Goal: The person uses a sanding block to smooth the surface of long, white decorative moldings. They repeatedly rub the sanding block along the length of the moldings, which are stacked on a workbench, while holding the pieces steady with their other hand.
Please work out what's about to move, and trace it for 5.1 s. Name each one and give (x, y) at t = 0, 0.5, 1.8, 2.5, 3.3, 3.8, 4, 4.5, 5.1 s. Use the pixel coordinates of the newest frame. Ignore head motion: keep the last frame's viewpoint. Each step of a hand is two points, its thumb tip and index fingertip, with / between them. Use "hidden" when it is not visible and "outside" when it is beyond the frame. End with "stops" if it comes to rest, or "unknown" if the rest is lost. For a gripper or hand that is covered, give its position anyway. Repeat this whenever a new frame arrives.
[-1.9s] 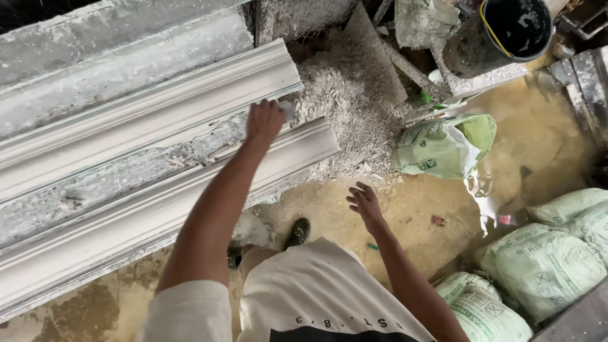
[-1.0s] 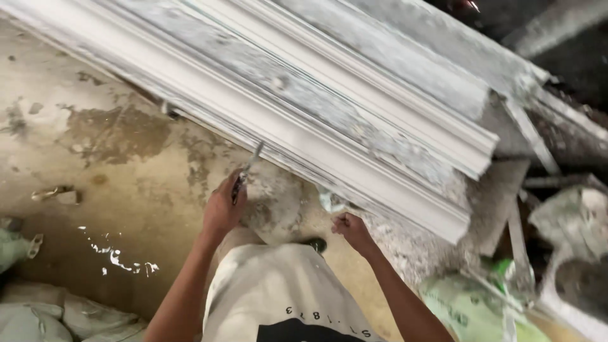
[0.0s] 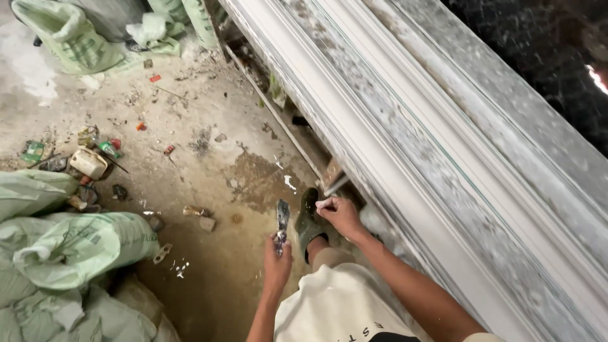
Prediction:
metal putty knife with dark handle: (281, 227) (268, 85) outside outside outside outside outside (330, 21) (376, 73)
left hand: (288, 243)/(280, 233) (273, 97)/(267, 92) outside (297, 6)/(294, 10) outside outside outside (320, 15)/(315, 21) (361, 70)/(361, 73)
right hand: (319, 210)/(319, 207) (312, 86)/(311, 84) (333, 21)/(344, 12) (340, 52)/(360, 61) (348, 69)/(376, 96) (347, 68)/(374, 95) (347, 67)/(374, 94) (344, 66)/(374, 90) (344, 79)/(372, 91)

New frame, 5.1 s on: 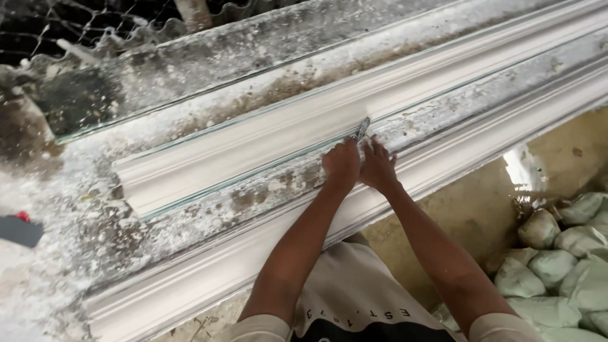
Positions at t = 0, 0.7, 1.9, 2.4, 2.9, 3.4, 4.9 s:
metal putty knife with dark handle: (359, 134) (420, 108) (399, 115) (481, 78) (426, 118) (355, 139) (472, 86)
left hand: (350, 150)/(347, 148) (410, 116)/(404, 118) (389, 131)/(382, 132) (476, 90)/(467, 89) (428, 129)/(414, 124) (360, 151)/(341, 152) (468, 96)/(458, 99)
right hand: (349, 169)/(366, 140) (418, 149)/(424, 130) (495, 114)/(499, 106) (524, 93)/(529, 79) (525, 89)/(528, 79) (500, 98)/(507, 86) (520, 98)/(524, 83)

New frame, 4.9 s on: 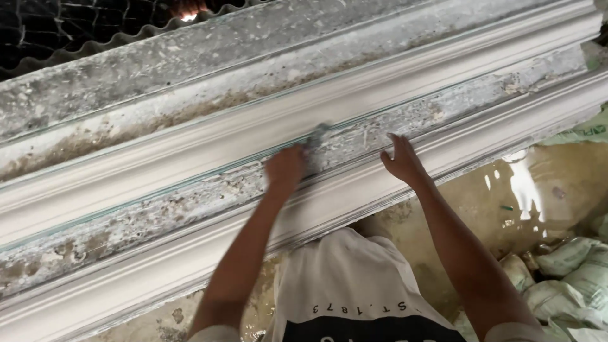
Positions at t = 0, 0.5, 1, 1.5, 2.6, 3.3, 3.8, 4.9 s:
metal putty knife with dark handle: (312, 141) (387, 111) (353, 126) (468, 89) (465, 84) (516, 70) (510, 75) (484, 83)
left hand: (304, 152)/(300, 153) (379, 123)/(373, 125) (353, 137)/(343, 136) (456, 96)/(449, 102) (467, 94)/(455, 95) (508, 83)/(504, 77) (506, 80)/(506, 75) (476, 93)/(477, 82)
right hand: (383, 152)/(390, 133) (445, 121)/(451, 107) (465, 115)/(469, 101) (471, 120)/(476, 104) (574, 72)/(578, 59) (567, 75)/(572, 61) (566, 75)/(570, 63) (576, 72)/(575, 63)

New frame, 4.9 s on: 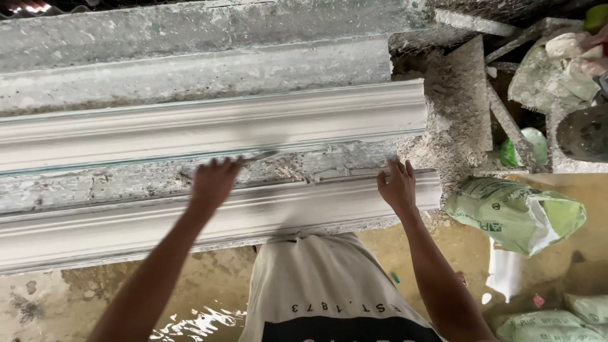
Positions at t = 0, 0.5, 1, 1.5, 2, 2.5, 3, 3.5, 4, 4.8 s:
metal putty knife with dark handle: (250, 159) (254, 160) (339, 154) (370, 148) (333, 147) (389, 141) (404, 143) (417, 53) (364, 58) (313, 143)
left hand: (234, 168)/(238, 156) (240, 167)/(241, 157) (324, 162)/(327, 148) (360, 157)/(360, 149) (322, 158)/(316, 153) (381, 153)/(375, 149) (397, 152)/(388, 153) (396, 67)/(410, 53) (356, 56)/(357, 57) (303, 155)/(303, 140)
right hand: (382, 171)/(388, 161) (380, 169)/(388, 158) (383, 172)/(390, 159) (384, 173)/(390, 161) (387, 174)/(390, 161) (392, 179)/(394, 162) (388, 181)/(392, 164) (390, 175)/(394, 161) stops

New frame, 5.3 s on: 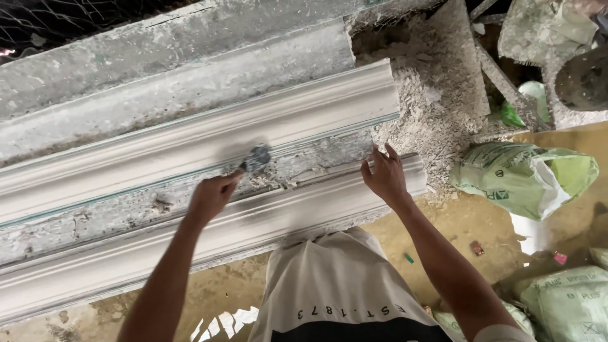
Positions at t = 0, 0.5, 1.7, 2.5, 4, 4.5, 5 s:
metal putty knife with dark handle: (247, 165) (344, 138) (266, 172) (287, 169) (384, 150) (380, 133) (346, 141)
left hand: (236, 184)/(243, 173) (333, 154)/(341, 146) (246, 187)/(261, 174) (268, 182)/(283, 170) (384, 154)/(378, 148) (362, 135)/(358, 139) (342, 136)/(343, 144)
right hand: (365, 161)/(375, 145) (366, 160)/(373, 145) (386, 172)/(387, 166) (384, 170)/(384, 164) (414, 189)/(415, 182) (415, 189)/(414, 182) (416, 184)/(415, 177)

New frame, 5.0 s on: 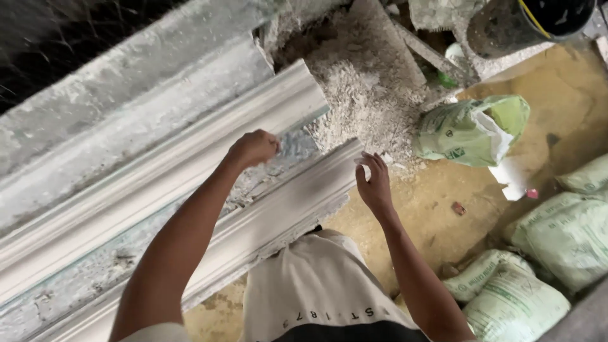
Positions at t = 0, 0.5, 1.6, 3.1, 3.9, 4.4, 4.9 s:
metal putty knife with dark handle: (283, 147) (289, 154) outside outside outside outside outside
left hand: (277, 144)/(282, 151) (276, 176)/(280, 169) outside outside outside outside outside
right hand: (360, 168)/(357, 162) (336, 171)/(338, 165) outside outside outside outside outside

